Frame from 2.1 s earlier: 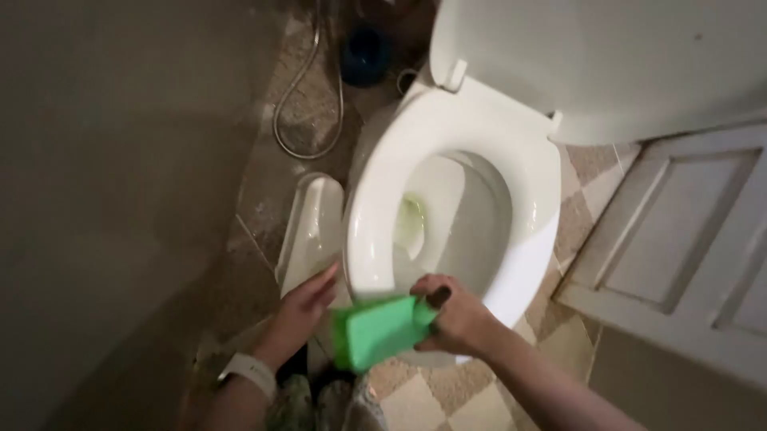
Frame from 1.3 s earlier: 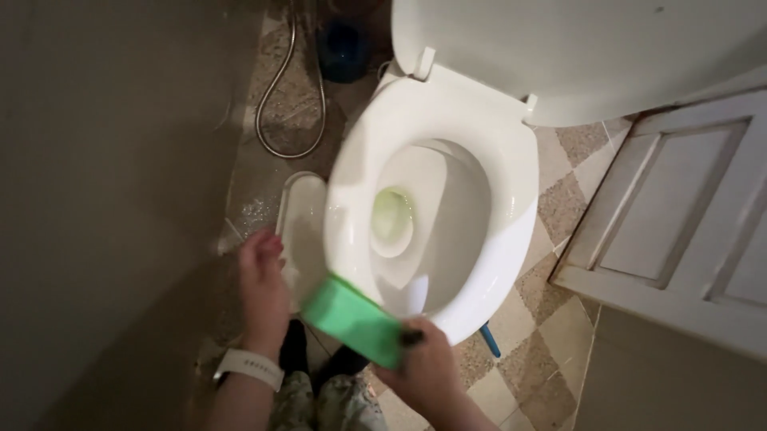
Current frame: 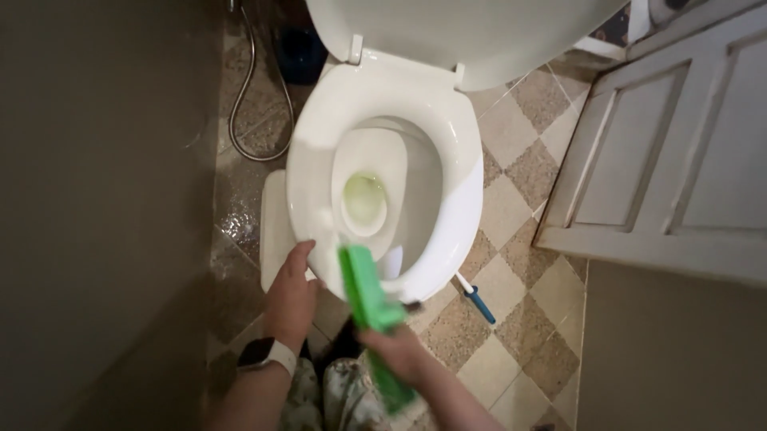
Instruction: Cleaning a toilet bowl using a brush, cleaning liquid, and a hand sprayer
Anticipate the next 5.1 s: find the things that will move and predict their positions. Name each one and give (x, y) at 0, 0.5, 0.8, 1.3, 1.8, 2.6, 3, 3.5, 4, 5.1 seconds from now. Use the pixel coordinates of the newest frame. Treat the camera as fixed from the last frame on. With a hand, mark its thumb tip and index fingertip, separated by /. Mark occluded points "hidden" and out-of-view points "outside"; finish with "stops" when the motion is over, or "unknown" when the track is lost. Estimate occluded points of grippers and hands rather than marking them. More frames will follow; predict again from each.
green scrub brush: (379, 321) (489, 255) (488, 165) (401, 132) (324, 183) (619, 204) outside outside outside (542, 23)
white toilet seat: (385, 189) (385, 189) (385, 189) (385, 189) (385, 189) outside outside outside outside outside
left hand: (310, 286)/(313, 245) (354, 264)/(325, 217) (362, 274)/(328, 218) (365, 283)/(332, 222) (362, 285)/(356, 275) outside outside outside outside outside
right hand: (361, 336)/(366, 325) (482, 276)/(496, 258) (453, 187)/(509, 183) (383, 148)/(421, 145) (338, 217)/(342, 160) (559, 207)/(547, 235) (492, 13)/(520, 31) outside/(536, 13) outside/(512, 9) (499, 18)/(492, 43)

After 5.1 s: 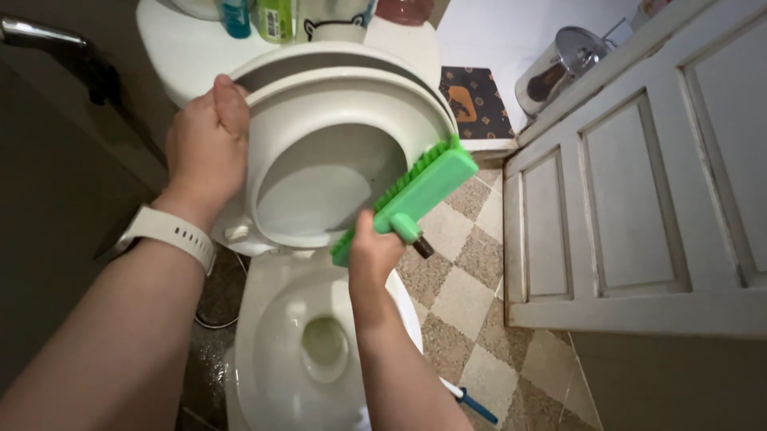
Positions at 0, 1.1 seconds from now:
green scrub brush: (404, 204) (380, 228)
right hand: (369, 213)/(376, 220) (349, 239)/(357, 238)

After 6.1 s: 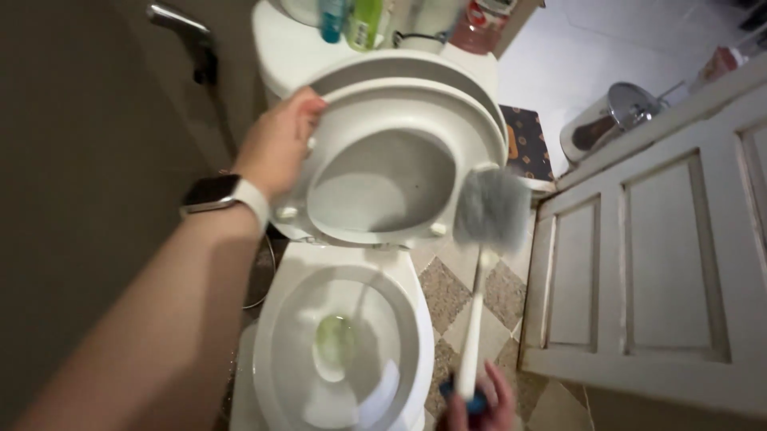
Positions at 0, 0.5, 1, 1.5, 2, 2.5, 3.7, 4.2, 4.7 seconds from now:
white toilet seat: (386, 165) (384, 160) (396, 165) (400, 167) (391, 186) stops
toilet brush with blue and white handle: (472, 341) (432, 275) (437, 313) (407, 338) (396, 286) (323, 282) (394, 357) (342, 392) (351, 339)
left hand: (309, 111)/(324, 115) (320, 85)/(335, 92) (332, 95)/(325, 122) (328, 105)/(336, 104) (213, 338)/(219, 299) outside outside outside outside
right hand: (446, 376)/(490, 351) (389, 306)/(432, 284) (414, 335)/(449, 316) (396, 345)/(411, 335) (368, 333)/(408, 294) (296, 329)/(328, 292) (375, 376)/(395, 347) (342, 418)/(349, 377) (357, 366)/(352, 332)

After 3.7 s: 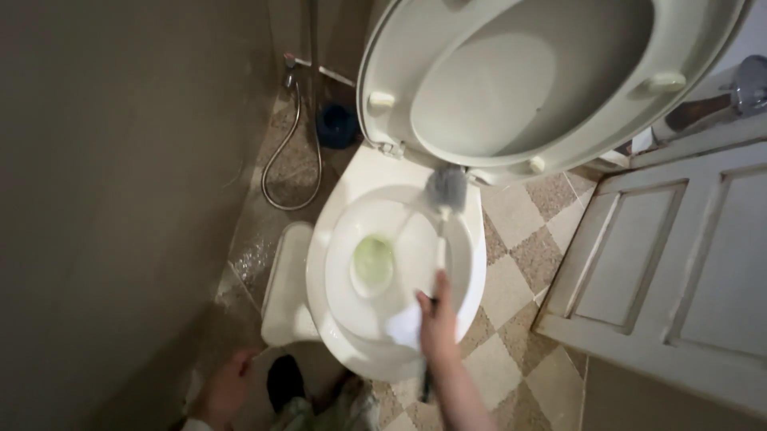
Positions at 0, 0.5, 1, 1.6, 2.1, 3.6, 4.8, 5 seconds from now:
toilet brush with blue and white handle: (439, 275) (386, 296) (404, 249) (397, 253) (469, 276) outside (411, 241) (433, 302)
left hand: (250, 363)/(257, 351) (247, 369)/(257, 357) (224, 386)/(238, 377) (222, 391)/(228, 382) (223, 378)/(227, 371) (296, 377)/(300, 363) (230, 361)/(224, 332) (202, 340)/(197, 304)
right hand: (418, 288)/(439, 267) (385, 318)/(393, 285) (407, 275)/(404, 243) (400, 266)/(397, 231) (451, 289)/(468, 264) outside (427, 279)/(413, 247) (442, 320)/(430, 306)

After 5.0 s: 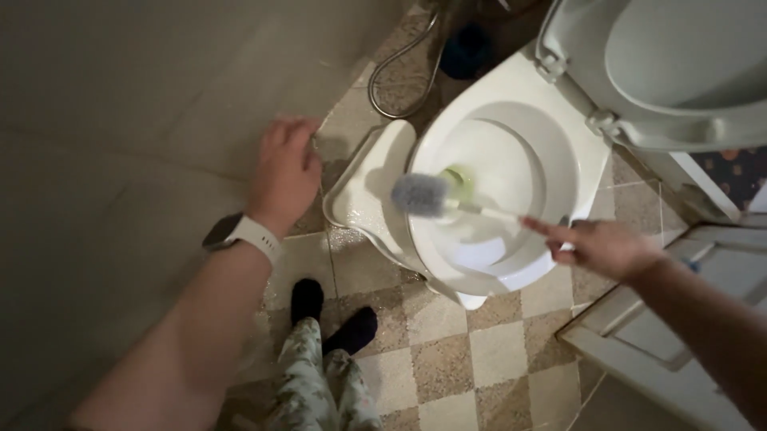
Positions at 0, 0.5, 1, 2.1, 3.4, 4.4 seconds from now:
toilet brush with blue and white handle: (533, 225) (530, 191) (524, 113) (524, 137) (567, 378) (576, 266)
left hand: (310, 162)/(319, 127) (310, 174)/(317, 142) (312, 190)/(317, 163) (266, 84)/(336, 20) (271, 133)/(290, 93) (485, 251)/(507, 212)
right hand: (539, 243)/(525, 231) (541, 214)/(516, 186) (510, 165)/(493, 119) (496, 158)/(475, 126) (576, 414)/(575, 403) (560, 289)/(573, 281)

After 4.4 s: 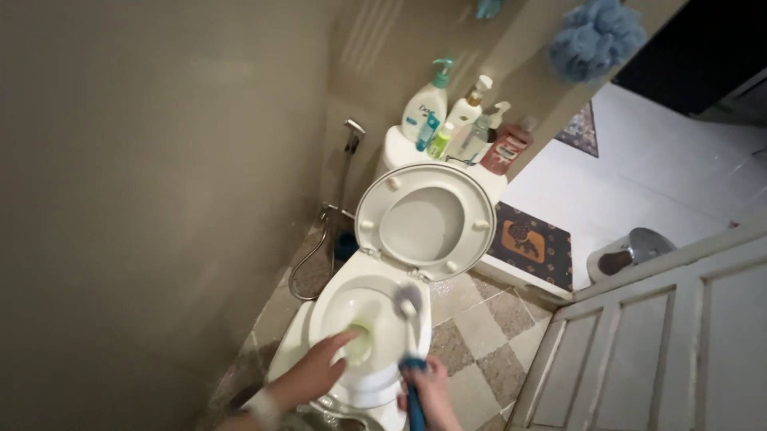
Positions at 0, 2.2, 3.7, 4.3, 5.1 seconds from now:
toilet brush with blue and white handle: (412, 353) (280, 303) (429, 249) (397, 248) (377, 249)
metal hand sprayer with hose: (355, 133) (425, 200) (494, 218) (524, 249) (505, 199)
left hand: (342, 360)/(352, 334) (268, 301)/(269, 316) (464, 218)/(458, 204) (414, 226)/(413, 221) (401, 218)/(392, 214)
right hand: (406, 370)/(416, 363) (416, 208)/(426, 198) (477, 231)/(489, 208) (508, 260)/(521, 243) (494, 212)/(510, 192)

